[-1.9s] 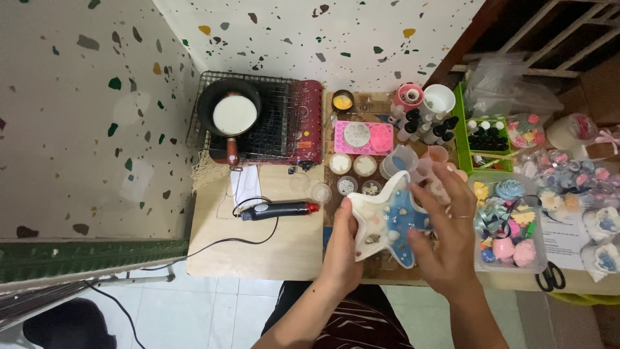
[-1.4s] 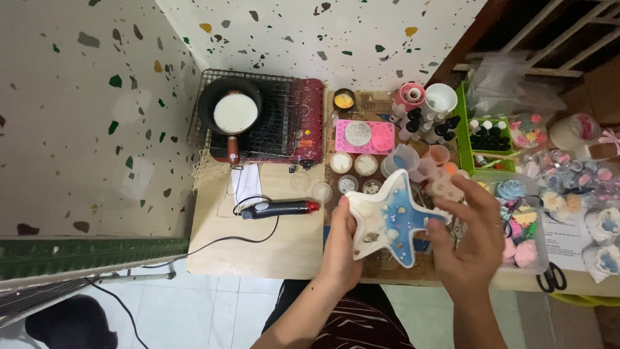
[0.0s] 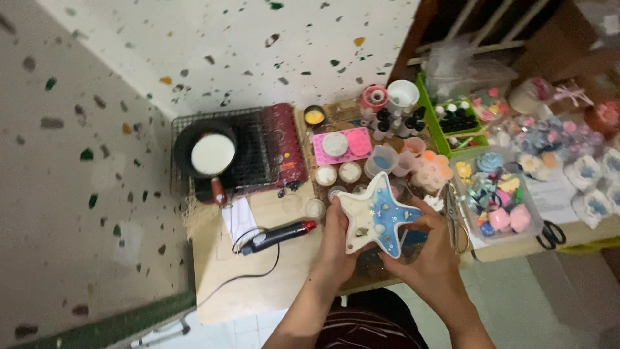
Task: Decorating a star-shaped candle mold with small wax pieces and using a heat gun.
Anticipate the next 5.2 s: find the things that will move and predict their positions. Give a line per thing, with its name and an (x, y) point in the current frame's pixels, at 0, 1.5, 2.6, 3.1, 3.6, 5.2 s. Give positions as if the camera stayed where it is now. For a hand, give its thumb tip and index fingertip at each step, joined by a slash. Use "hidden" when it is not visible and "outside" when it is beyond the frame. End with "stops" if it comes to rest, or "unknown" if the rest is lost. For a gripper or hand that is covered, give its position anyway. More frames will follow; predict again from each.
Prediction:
blue and white star candle with shell and pearl decorations: (376, 216) (576, 203) (578, 181) stops
plain blue and white star candle: hidden outside outside outside outside (411, 210)
left hand: (335, 198)/(368, 194) (432, 202)/(437, 211) (361, 224)/(372, 229) (361, 231)/(368, 233) (410, 229)/(401, 224) (350, 182)/(423, 178)
right hand: (381, 254)/(417, 211) (543, 219)/(562, 221) (544, 207)/(565, 211) (609, 214)/outside outside (366, 254)/(368, 257)

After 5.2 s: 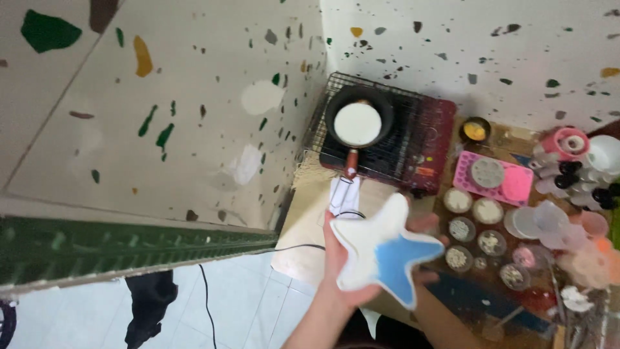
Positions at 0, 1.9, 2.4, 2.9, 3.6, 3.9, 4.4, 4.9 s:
plain blue and white star candle: (385, 252) (374, 255) (385, 236) stops
black heat gun with red nozzle: hidden hidden (394, 310) (400, 282) (390, 280) stops
left hand: (324, 206)/(405, 199) (360, 227)/(377, 235) (365, 223)/(372, 229) (357, 227)/(362, 229) (347, 257)/(352, 263) stops
right hand: (364, 249)/(367, 251) (372, 348)/(369, 340) (387, 335)/(401, 295) (395, 301)/(414, 286) (389, 301)/(401, 288) (390, 300)/(403, 286) stops

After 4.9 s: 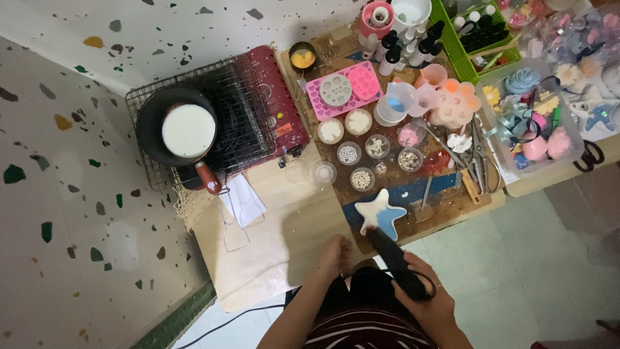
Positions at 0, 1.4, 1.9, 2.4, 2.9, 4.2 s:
black heat gun with red nozzle: (396, 263) (395, 260) (395, 259) (395, 252) (386, 238) (384, 239)
left hand: (343, 238)/(349, 245) (350, 229)/(366, 235) (350, 229)/(367, 234) (350, 229)/(365, 233) (348, 229)/(359, 234) (349, 229)/(358, 232)
right hand: (393, 285)/(406, 264) (394, 284)/(408, 263) (393, 284)/(407, 264) (392, 278)/(406, 259) (383, 260)/(395, 246) (380, 264)/(393, 246)

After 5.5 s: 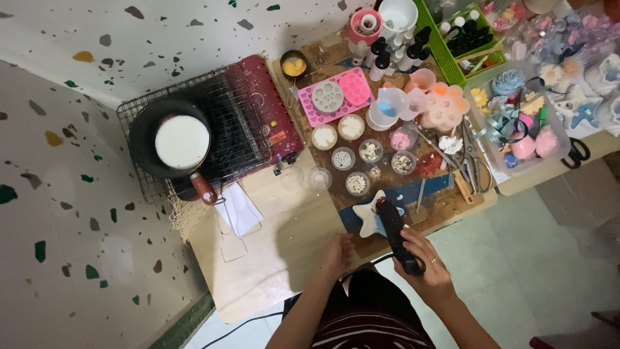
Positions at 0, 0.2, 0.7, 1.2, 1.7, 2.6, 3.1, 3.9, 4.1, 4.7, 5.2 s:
black heat gun with red nozzle: (397, 235) (395, 238) (397, 238) (398, 248) (400, 234) (408, 204) (403, 194) (404, 201) (404, 202) (400, 206) (390, 208)
left hand: (342, 235)/(353, 238) (342, 235)/(353, 238) (345, 236)/(353, 239) (343, 237)/(354, 242) (344, 236)/(353, 241) (347, 227)/(355, 226) (335, 226)/(336, 219) (333, 234)/(336, 222) (332, 234)/(335, 222) (333, 237)/(336, 224) (328, 240)/(332, 226)
right hand: (393, 258)/(406, 243) (392, 260)/(405, 246) (394, 260)/(407, 245) (394, 269)/(408, 253) (396, 257)/(409, 241) (402, 217)/(412, 184) (397, 207)/(406, 176) (396, 212)/(403, 185) (396, 212)/(404, 184) (394, 217)/(401, 188) (385, 218)/(391, 191)

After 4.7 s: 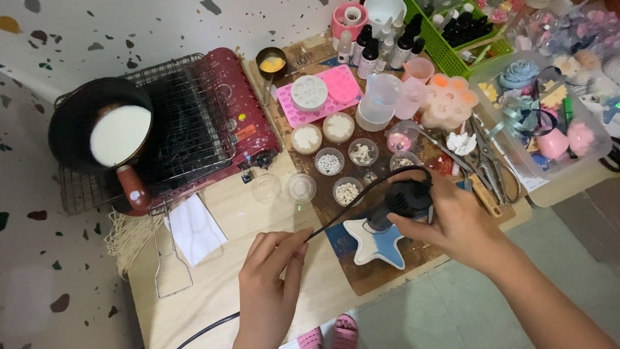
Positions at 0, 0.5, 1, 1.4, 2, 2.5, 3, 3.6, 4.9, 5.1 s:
black heat gun with red nozzle: (401, 204) (387, 206) (374, 209) (379, 211) (373, 236) (378, 235) (373, 217) (362, 210) (384, 205) (380, 205)
left hand: (304, 250)/(309, 229) (297, 254)/(302, 232) (287, 257)/(293, 234) (288, 259)/(294, 236) (281, 265)/(286, 242) (282, 266)/(287, 246) (281, 267)/(286, 245) (276, 264)/(279, 244) (289, 265)/(293, 245) (288, 266)/(290, 245)
right hand: (394, 220)/(401, 178) (381, 221)/(387, 182) (368, 224)/(370, 185) (372, 228)/(375, 186) (365, 254)/(368, 214) (369, 252)/(387, 223) (365, 237)/(366, 193) (352, 229)/(356, 185) (372, 223)/(381, 181) (367, 225)/(376, 183)

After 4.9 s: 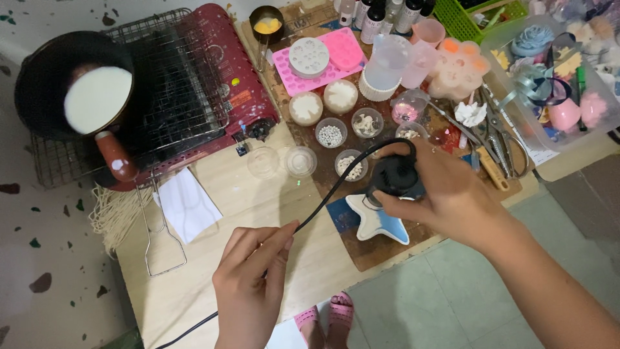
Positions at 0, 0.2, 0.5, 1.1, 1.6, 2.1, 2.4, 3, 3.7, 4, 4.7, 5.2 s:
black heat gun with red nozzle: (392, 180) (388, 180) (373, 182) (377, 214) (383, 222) (385, 220) (387, 220) (376, 187) (395, 171) (397, 172) (284, 273) (245, 230)
left hand: (289, 243)/(293, 221) (288, 244)/(291, 222) (281, 246)/(285, 222) (273, 250)/(279, 227) (275, 249)/(280, 228) (276, 252)/(280, 231) (276, 254)/(281, 232) (278, 252)/(283, 228) (282, 244)/(287, 222) (283, 244)/(288, 224) (262, 288)/(289, 288) (265, 255)/(234, 242)
right hand: (379, 199)/(390, 154) (373, 202)/(384, 156) (362, 202)/(370, 154) (367, 234)/(370, 188) (374, 239)/(384, 193) (374, 238)/(387, 192) (377, 238)/(383, 191) (365, 208)/(373, 160) (380, 191)/(397, 148) (381, 193)/(399, 150) unknown

